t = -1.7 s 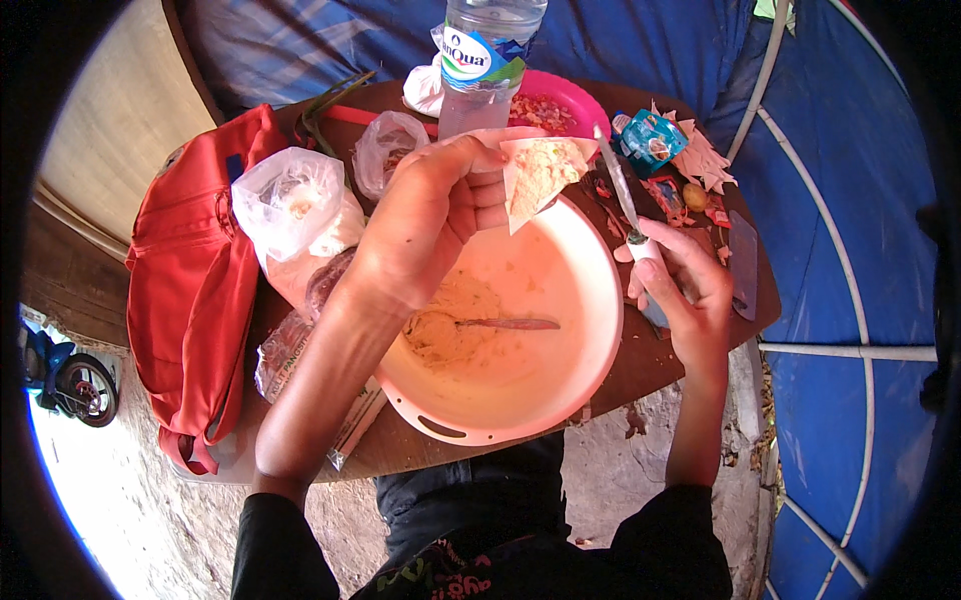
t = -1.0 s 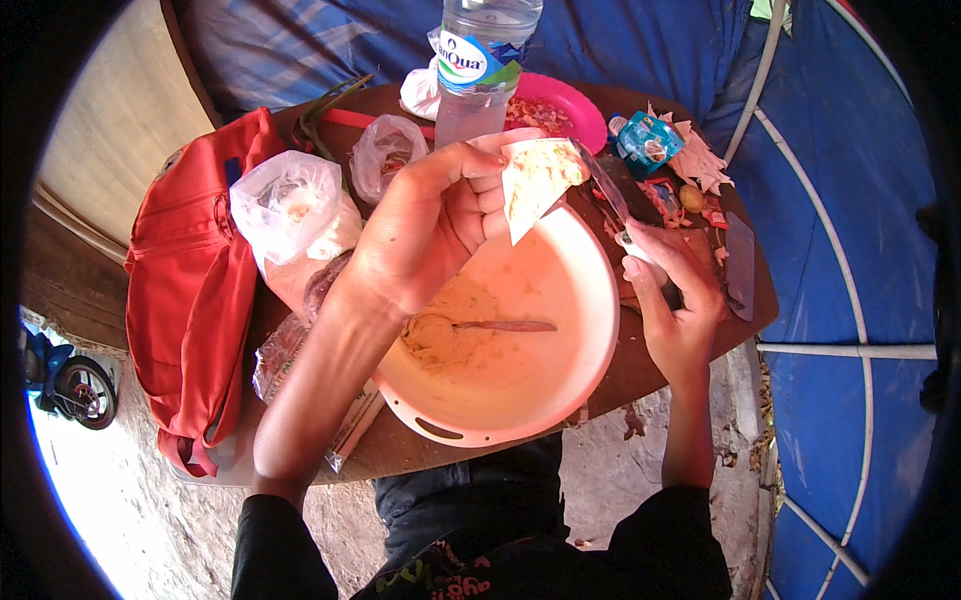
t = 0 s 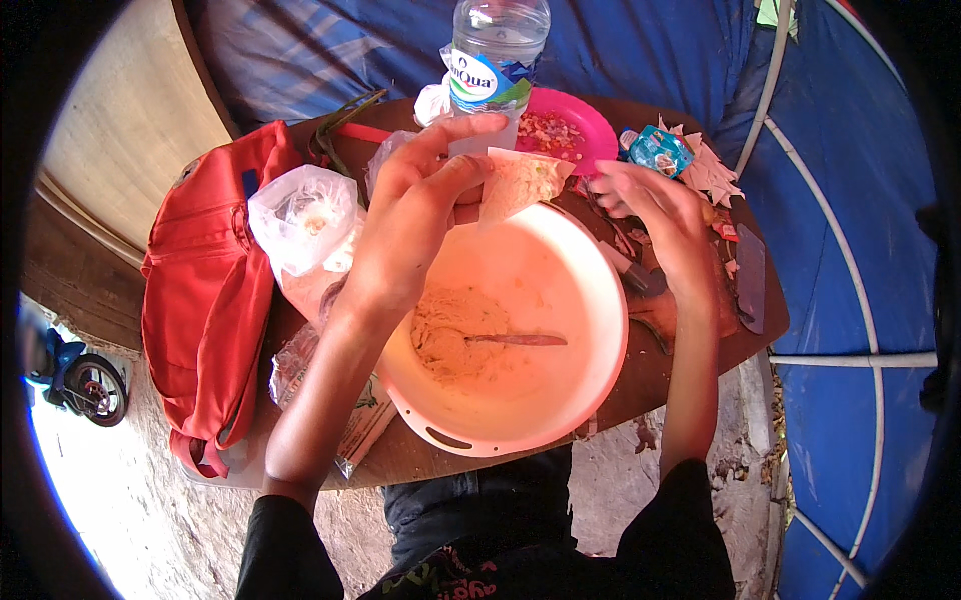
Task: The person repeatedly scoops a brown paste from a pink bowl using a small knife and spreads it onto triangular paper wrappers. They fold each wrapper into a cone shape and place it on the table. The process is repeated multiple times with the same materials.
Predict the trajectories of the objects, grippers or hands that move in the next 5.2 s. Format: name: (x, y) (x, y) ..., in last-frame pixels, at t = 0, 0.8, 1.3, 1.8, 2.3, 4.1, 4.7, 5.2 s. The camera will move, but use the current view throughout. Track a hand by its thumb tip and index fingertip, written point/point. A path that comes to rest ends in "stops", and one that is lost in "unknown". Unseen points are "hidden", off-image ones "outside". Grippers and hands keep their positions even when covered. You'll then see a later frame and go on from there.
triangular pale wrapper: (521, 180) (489, 149) (475, 145) (456, 137) (463, 130) (484, 140) (476, 135) (476, 130)
left hand: (473, 159)/(495, 130) (447, 149)/(470, 149) (430, 135)/(457, 144) (415, 119)/(452, 127) (412, 118)/(441, 125) (470, 154)/(473, 134) (452, 126)/(464, 121) (476, 153)/(485, 145)
right hand: (616, 186)/(604, 178) (535, 101)/(532, 102) (509, 115)/(503, 105) (493, 147)/(486, 130) (492, 107)/(500, 96) (512, 164)/(504, 119) (507, 149)/(501, 108) (501, 132)/(490, 130)

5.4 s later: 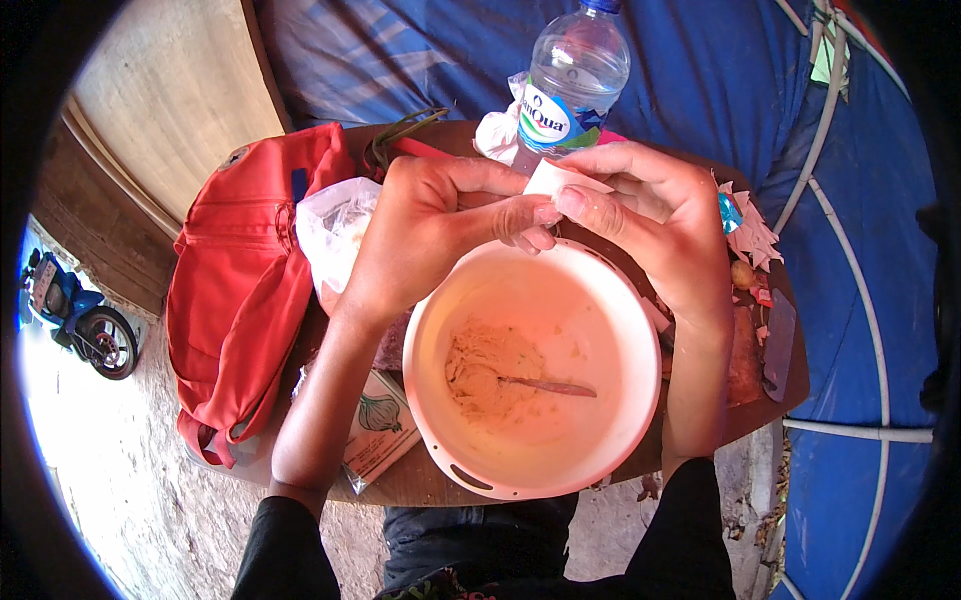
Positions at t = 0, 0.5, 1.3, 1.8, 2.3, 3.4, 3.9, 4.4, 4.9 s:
triangular pale wrapper: (556, 180) (565, 177) (573, 168) (567, 173) (758, 139) hidden hidden hidden hidden
triangular pale wrapper: hidden hidden hidden hidden (720, 327) (720, 327) (714, 334) (714, 334) (738, 314)
left hand: (550, 206)/(552, 203) (549, 204)/(548, 220) (523, 169)/(538, 203) (516, 171)/(531, 196) (473, 141)/(495, 170) (482, 138)/(461, 199) (523, 170)/(503, 214) (518, 178)/(500, 221) (521, 186)/(501, 227)
right hand: (575, 188)/(561, 179) (576, 187)/(563, 179) (599, 160)/(583, 172) (585, 179)/(571, 182) (783, 174)/(754, 148) (714, 329)/(727, 313) (719, 328)/(730, 320) (722, 336)/(729, 326) (757, 306)/(747, 305)

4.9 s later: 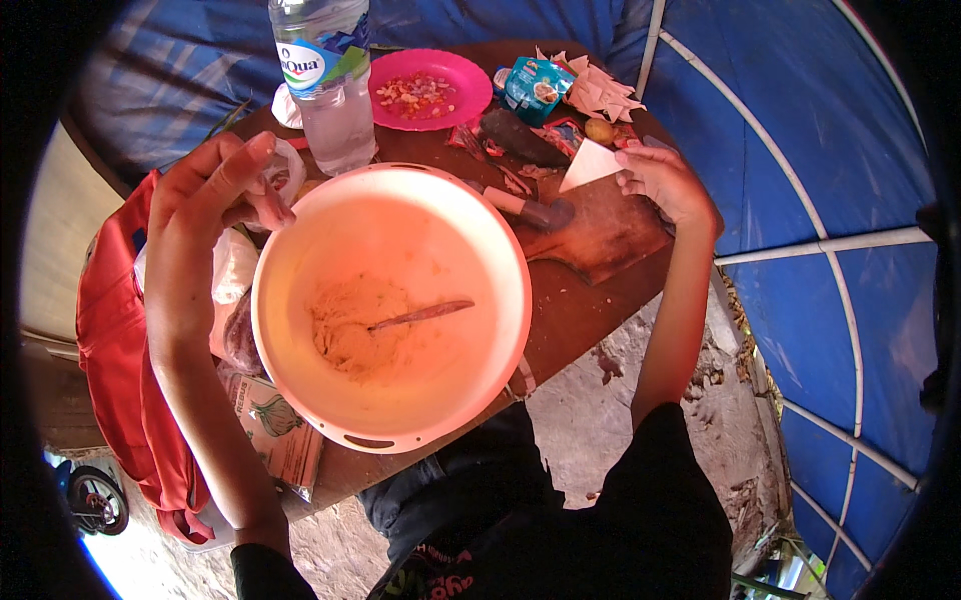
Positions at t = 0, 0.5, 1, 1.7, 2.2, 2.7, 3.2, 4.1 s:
triangular pale wrapper: (590, 163) (331, 241) (318, 237) (553, 350) (705, 361) (695, 364) (639, 350) (675, 318)
left hand: (260, 140)/(262, 188) (389, 202)/(404, 199) (371, 199)/(384, 192) (480, 309)/(498, 295) outside/(754, 569) outside/(751, 572) outside/(767, 561) (516, 331)/(619, 306)
right hand: (622, 154)/(612, 158) (452, 189)/(437, 201) (459, 179)/(444, 184) (529, 370)/(525, 322) (676, 347)/(664, 338) (671, 347)/(659, 333) (621, 334)/(611, 325) (650, 281)/(636, 268)

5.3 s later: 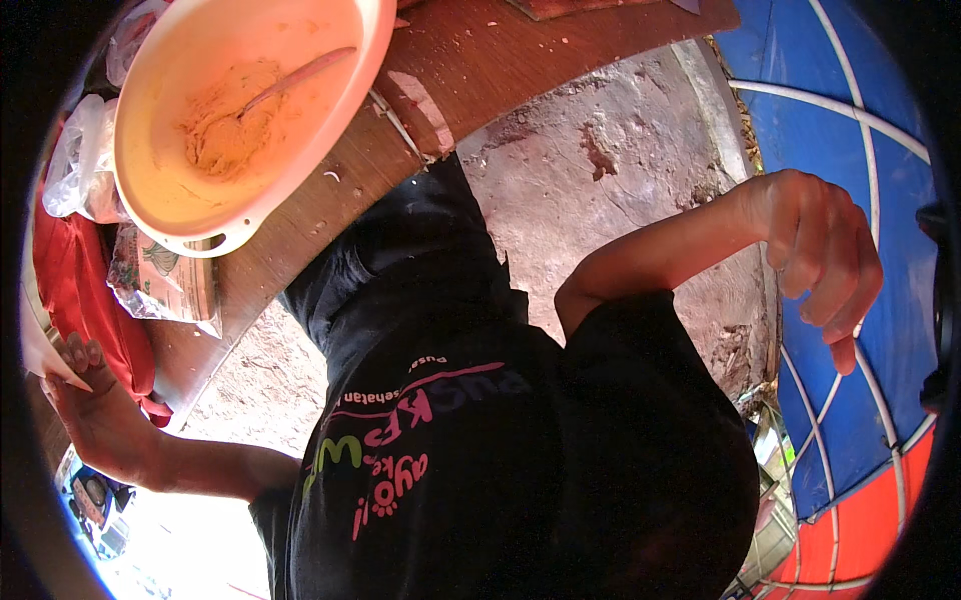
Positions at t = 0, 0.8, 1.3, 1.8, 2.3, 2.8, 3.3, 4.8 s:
small knife with white and grey handle: outside outside outside outside outside outside (269, 21) outside
triangular pale wrapper: (45, 357) (37, 287) (41, 254) (70, 141) (127, 40) (124, 46) (134, 45) (98, 78)
right hand: (842, 367)/(828, 361) (841, 215)/(850, 277) (394, 97)/outside outside outside outside outside outside

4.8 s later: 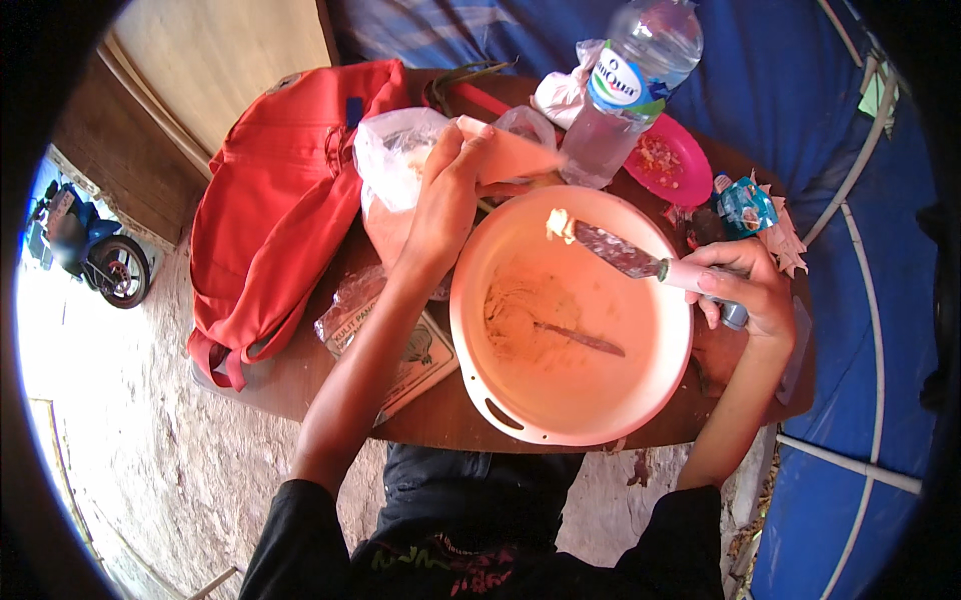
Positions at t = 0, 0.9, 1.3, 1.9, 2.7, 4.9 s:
small knife with white and grey handle: (661, 270) (717, 188) (694, 175) (662, 167) (773, 182) (673, 152)
triangular pale wrapper: (512, 154) (584, 106) (587, 101) (556, 79) (558, 62) (578, 104)
left hand: (491, 128)/(508, 135) (555, 65)/(581, 84) (557, 69)/(586, 86) (513, 73)/(554, 69) (504, 56)/(551, 52) (546, 64)/(604, 76)
right hand: (706, 279)/(680, 270) (765, 216)/(727, 191) (727, 205)/(712, 182) (692, 206)/(699, 163) (724, 186)/(738, 190) (669, 167)/(676, 163)

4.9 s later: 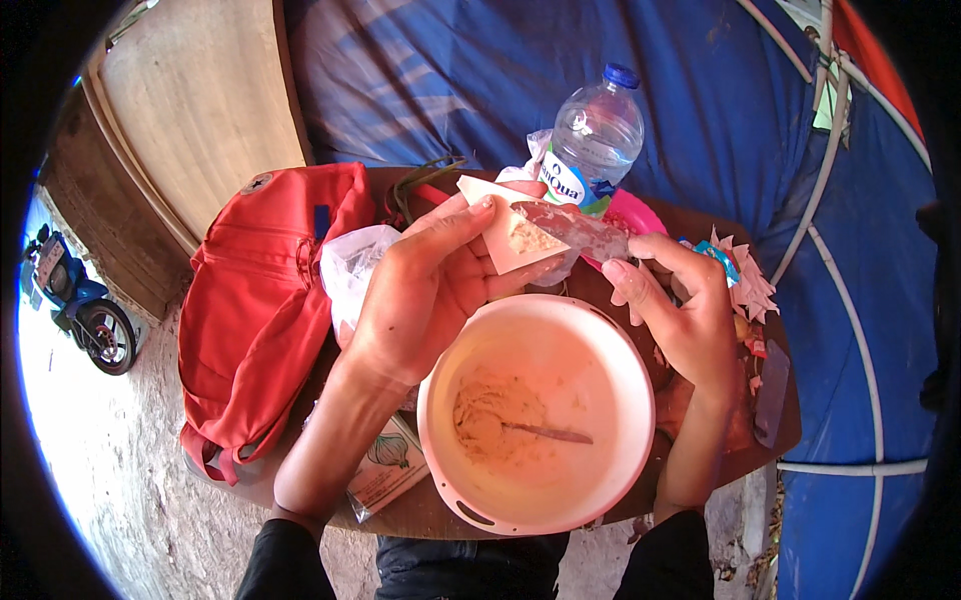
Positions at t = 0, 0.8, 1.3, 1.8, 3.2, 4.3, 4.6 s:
small knife with white and grey handle: (619, 246) (632, 257) (665, 256) (659, 238) (601, 263) (571, 262) (573, 263)
triangular pale wrapper: (514, 229) (521, 236) (507, 217) (536, 228) (530, 239) (528, 240) (525, 231)
left hand: (479, 196)/(540, 192) (479, 190)/(536, 192) (450, 179)/(507, 172) (496, 206)/(539, 192) (506, 253)/(526, 223) (481, 203)/(524, 200) (472, 199)/(518, 195)
right hand: (610, 270)/(621, 260) (631, 280)/(637, 275) (666, 273)/(667, 266) (620, 228)/(594, 236) (605, 284)/(601, 262) (594, 286)/(584, 246) (596, 292)/(589, 251)

